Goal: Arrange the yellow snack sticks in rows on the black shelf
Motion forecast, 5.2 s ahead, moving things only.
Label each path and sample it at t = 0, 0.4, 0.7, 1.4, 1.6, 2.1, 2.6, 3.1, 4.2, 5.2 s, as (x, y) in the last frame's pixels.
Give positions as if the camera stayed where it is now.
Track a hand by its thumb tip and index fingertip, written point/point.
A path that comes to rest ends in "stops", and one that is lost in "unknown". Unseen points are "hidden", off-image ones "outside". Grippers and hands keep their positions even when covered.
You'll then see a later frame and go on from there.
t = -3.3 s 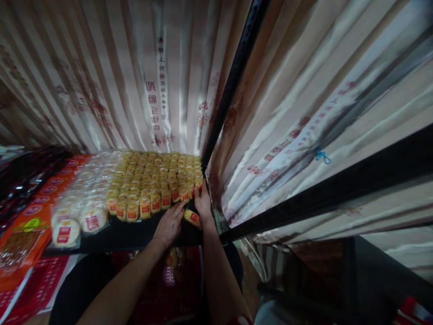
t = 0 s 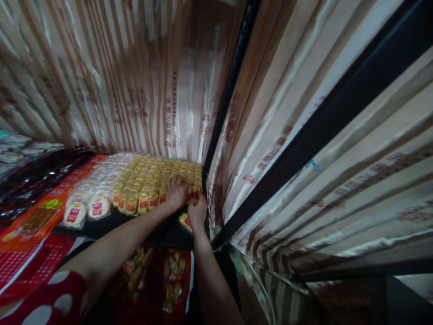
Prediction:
yellow snack stick with red label: (186, 222) (186, 222) (186, 222) (186, 222) (186, 222) (186, 222) (186, 222) (186, 222) hidden (183, 188)
left hand: (188, 190)/(188, 189) (189, 187)/(189, 188) (188, 192)/(188, 185) (191, 190)/(192, 185) (189, 187)/(190, 184) (188, 188)/(188, 185) (187, 217)/(191, 208) (183, 211)/(186, 199) (185, 232)/(194, 219) (181, 194)/(185, 183)

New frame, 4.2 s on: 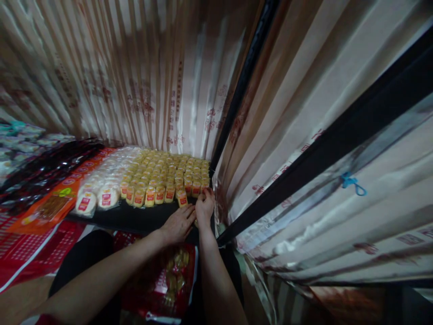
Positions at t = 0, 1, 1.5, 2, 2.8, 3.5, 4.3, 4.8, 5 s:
yellow snack stick with red label: hidden (191, 183) (205, 168) (215, 163) (216, 162) (217, 168) (216, 172) stops
left hand: (190, 228)/(199, 215) (188, 190)/(192, 179) (206, 171)/(207, 165) (213, 166)/(217, 161) (218, 167)/(219, 157) (214, 169)/(217, 163) (212, 171)/(215, 170) unknown

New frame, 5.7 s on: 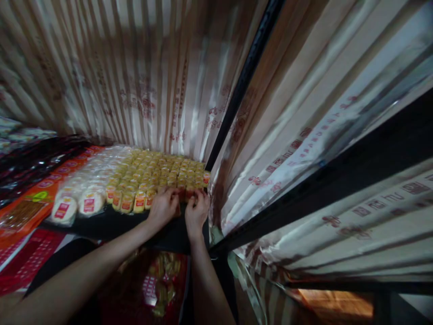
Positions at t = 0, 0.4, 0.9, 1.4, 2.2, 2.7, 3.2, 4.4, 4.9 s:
yellow snack stick with red label: (177, 208) (172, 205) (172, 195) (192, 178) (209, 181) hidden hidden (206, 183) (206, 183)
left hand: (177, 195)/(180, 193) (170, 216)/(169, 206) (174, 193)/(170, 193) (192, 176)/(190, 172) (208, 184)/(209, 182) unknown
right hand: (195, 199)/(194, 190) (176, 208)/(178, 201) (186, 201)/(187, 191) (189, 199)/(200, 189) (188, 199)/(198, 188) (185, 199)/(199, 187) unknown

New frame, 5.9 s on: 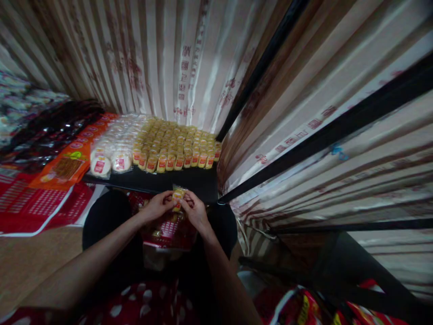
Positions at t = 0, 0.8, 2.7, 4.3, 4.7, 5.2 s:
yellow snack stick with red label: (178, 199) (201, 158) (218, 156) stops
left hand: (179, 202)/(179, 196) (205, 154)/(202, 148) (221, 156)/(223, 150) (168, 226)/(170, 226) (167, 212)/(169, 215) (172, 205)/(176, 204)
right hand: (180, 201)/(180, 191) (207, 168)/(211, 159) (206, 164)/(211, 157) (167, 226)/(166, 219) (176, 213)/(173, 207) (181, 198)/(178, 193)

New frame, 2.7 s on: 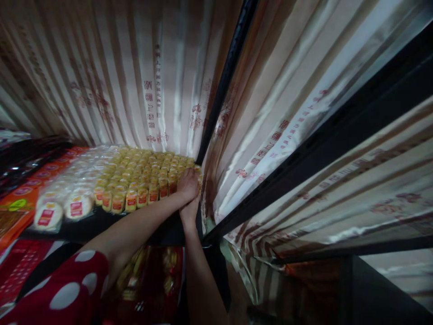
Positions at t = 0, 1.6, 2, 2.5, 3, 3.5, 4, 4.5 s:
yellow snack stick with red label: hidden hidden (139, 260) (136, 263) (156, 234) (162, 205) (186, 184) (194, 182)
left hand: (198, 182)/(200, 175) (141, 284)/(146, 283) (137, 265)/(142, 267) (130, 265)/(140, 259) (149, 237)/(150, 232) (162, 201)/(158, 197) (185, 180)/(180, 174) (197, 183)/(198, 175)
right hand: (183, 194)/(188, 183) (139, 285)/(140, 272) (148, 266)/(145, 257) (146, 250)/(145, 240) (156, 234)/(159, 222) (183, 201)/(189, 187) (182, 202)/(185, 188) (177, 201)/(182, 187)

